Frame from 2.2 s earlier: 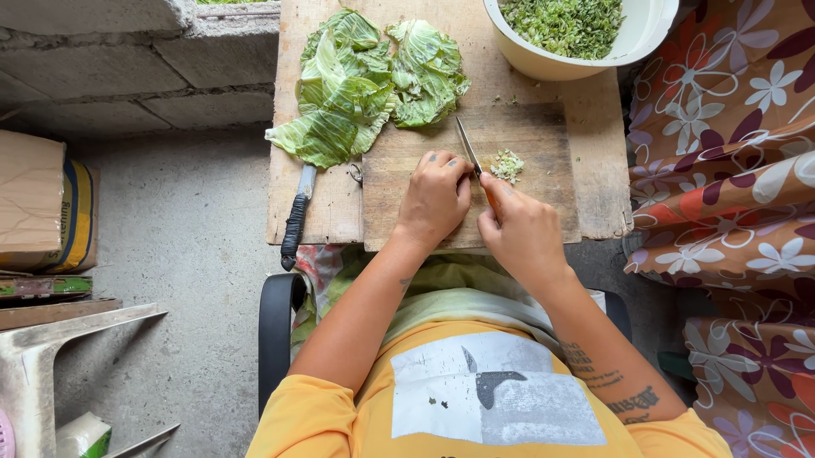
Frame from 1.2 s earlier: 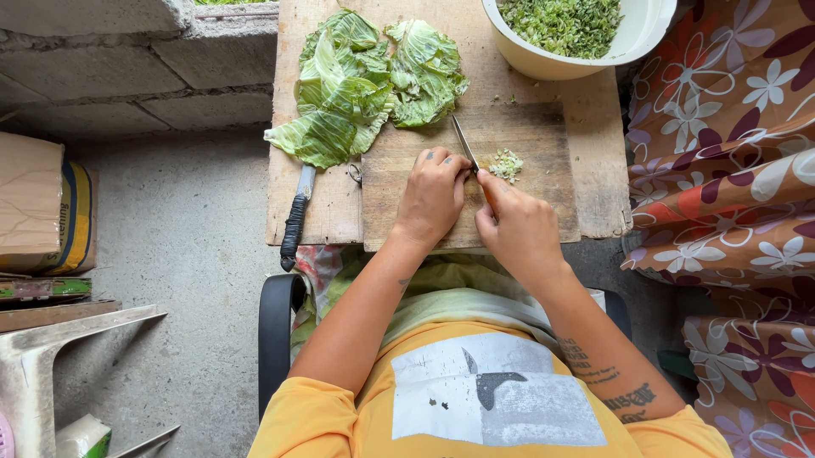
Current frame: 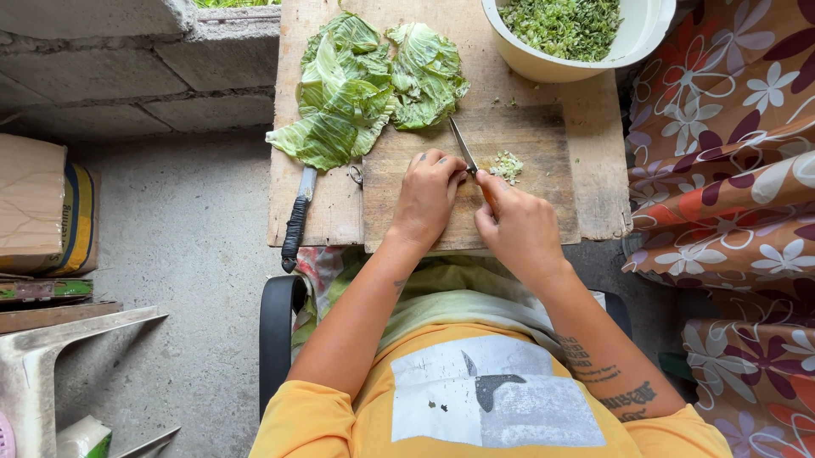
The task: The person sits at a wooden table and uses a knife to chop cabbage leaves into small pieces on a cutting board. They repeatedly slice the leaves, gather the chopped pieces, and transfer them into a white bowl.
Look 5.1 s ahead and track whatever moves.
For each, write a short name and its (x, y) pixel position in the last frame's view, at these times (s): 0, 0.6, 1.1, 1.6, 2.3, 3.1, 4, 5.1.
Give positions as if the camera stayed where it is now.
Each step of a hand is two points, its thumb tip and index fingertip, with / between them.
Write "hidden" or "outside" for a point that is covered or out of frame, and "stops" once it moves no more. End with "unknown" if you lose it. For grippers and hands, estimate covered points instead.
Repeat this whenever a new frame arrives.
orange-handled knife: (472, 169) (471, 170) (473, 173) (473, 175) (469, 172) (472, 176) (463, 179) (467, 185)

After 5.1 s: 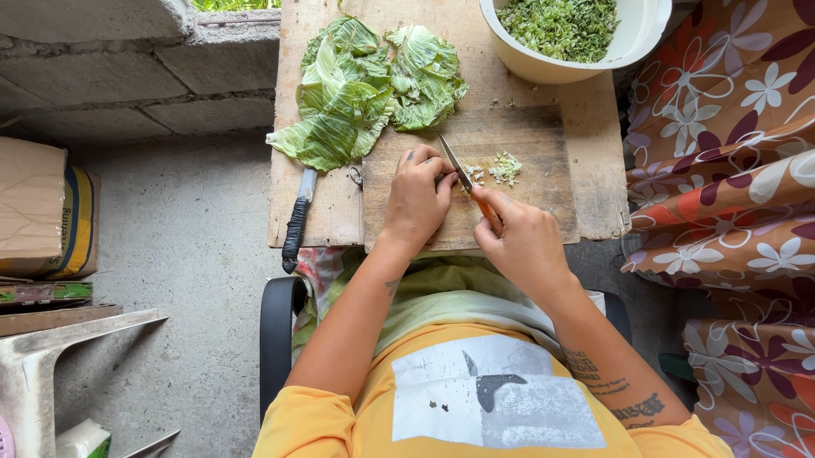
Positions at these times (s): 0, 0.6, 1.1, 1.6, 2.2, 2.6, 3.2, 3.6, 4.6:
orange-handled knife: (467, 186) (464, 182) (465, 182) (462, 181) (461, 182) (500, 164) (491, 174) (492, 175) (490, 183)
left hand: (453, 175)/(448, 176) (450, 176)/(448, 176) (450, 178)/(447, 179) (451, 179)/(446, 180) (452, 179)/(441, 180) (450, 161)/(441, 147) (457, 155)/(487, 146) (460, 164)/(491, 154) (461, 173)/(488, 160)
right hand: (484, 220)/(475, 188) (480, 221)/(473, 188) (483, 220)/(474, 189) (477, 217)/(467, 184) (477, 217)/(470, 184) (515, 206)/(523, 178) (516, 212)/(515, 193) (519, 210)/(518, 190) (522, 219)/(520, 198)

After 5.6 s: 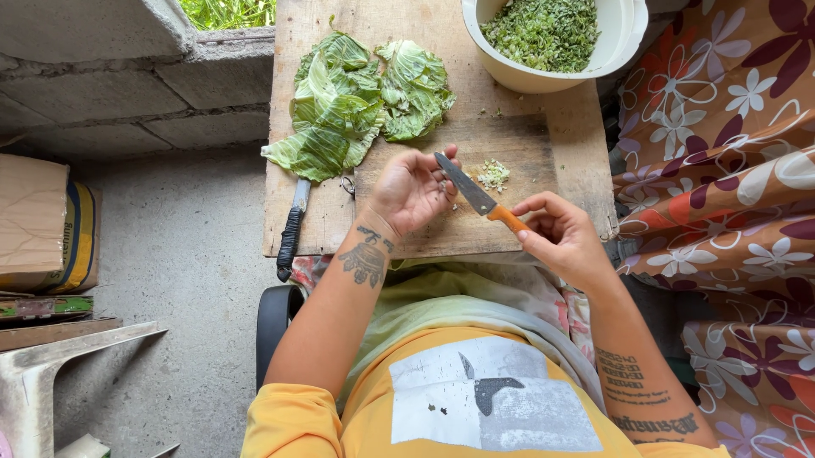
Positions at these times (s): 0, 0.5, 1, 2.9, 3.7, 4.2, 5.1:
orange-handled knife: (484, 202) (555, 188) (508, 196) (608, 41) (624, 77) (553, 163) (491, 238)
left hand: (432, 159)/(452, 150) (434, 163)/(439, 162) (467, 202)/(456, 151) unknown
right hand: (520, 236)/(516, 215) (569, 223)/(575, 204) (525, 230)/(525, 207) (622, 75)/(621, 52) (648, 107)/(642, 87) (575, 194)/(573, 173) (512, 269)/(511, 250)

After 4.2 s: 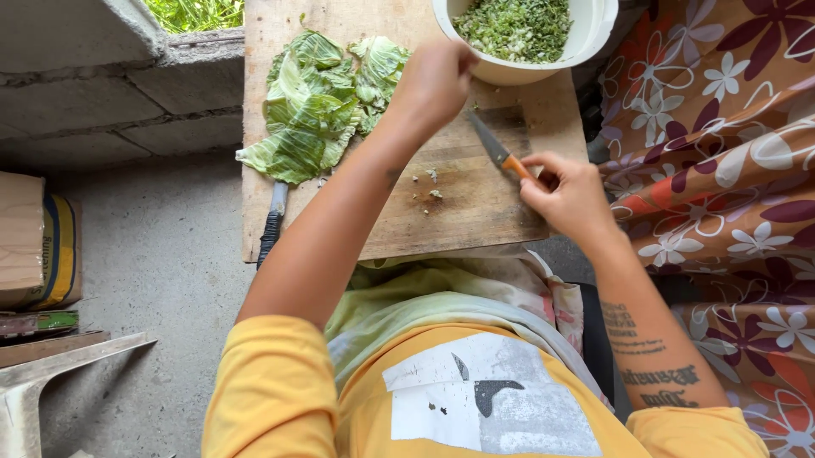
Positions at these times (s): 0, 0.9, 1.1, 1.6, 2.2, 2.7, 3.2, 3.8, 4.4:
orange-handled knife: (500, 154) (436, 232) (428, 235) (424, 233) (472, 147) (511, 58) (531, 68) (513, 159) (504, 163)
green cabbage leaf: (285, 154) (285, 154) (285, 154) (285, 154) (285, 154) (285, 154) (285, 154) (285, 154) (316, 137)
left hand: (458, 67)/(470, 63) (418, 204)/(416, 183) (398, 198)/(413, 179) (412, 202)/(411, 181) (462, 97)/(461, 92) outside (528, 17)/(520, 16) (324, 111)/(303, 94) (314, 149)/(293, 125)
right hand: (522, 185)/(520, 163) (462, 260)/(463, 242) (456, 262)/(456, 245) (451, 260)/(452, 244) (502, 183)/(500, 163) (534, 93)/(536, 74) (552, 90)/(546, 76) (540, 183)/(541, 168) (527, 192)/(533, 164)

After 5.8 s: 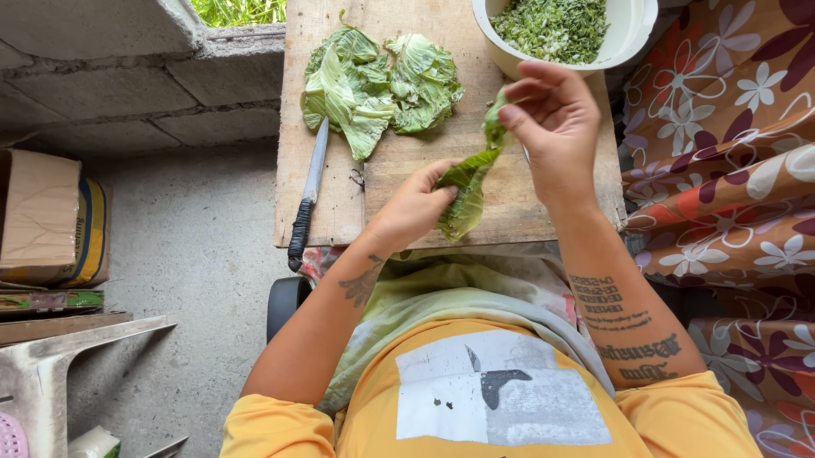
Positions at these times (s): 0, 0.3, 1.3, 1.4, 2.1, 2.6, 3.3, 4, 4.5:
green cabbage leaf: (467, 188) (461, 188) (456, 177) (456, 177) (458, 183) (453, 180) (436, 174) (442, 183) (454, 182)
pale triangular cabbage leaf piece: hidden hidden (489, 202) (489, 203) (481, 205) (481, 200) (569, 159) (581, 174) (581, 174)
left hand: (457, 192)/(474, 168) (446, 167)/(463, 169) (455, 176)/(446, 143) (457, 176)/(448, 144) (450, 186)/(440, 159) (448, 180)/(441, 168) (437, 174)/(428, 164) (435, 169)/(433, 158) (440, 176)/(446, 141)
right hand: (501, 110)/(520, 73) (509, 119)/(538, 83) (491, 189)/(496, 167) (492, 188)/(497, 168) (485, 198)/(486, 189) (486, 200)/(479, 188) (576, 166)/(576, 148) (481, 193)/(489, 172) (477, 179)/(470, 169)

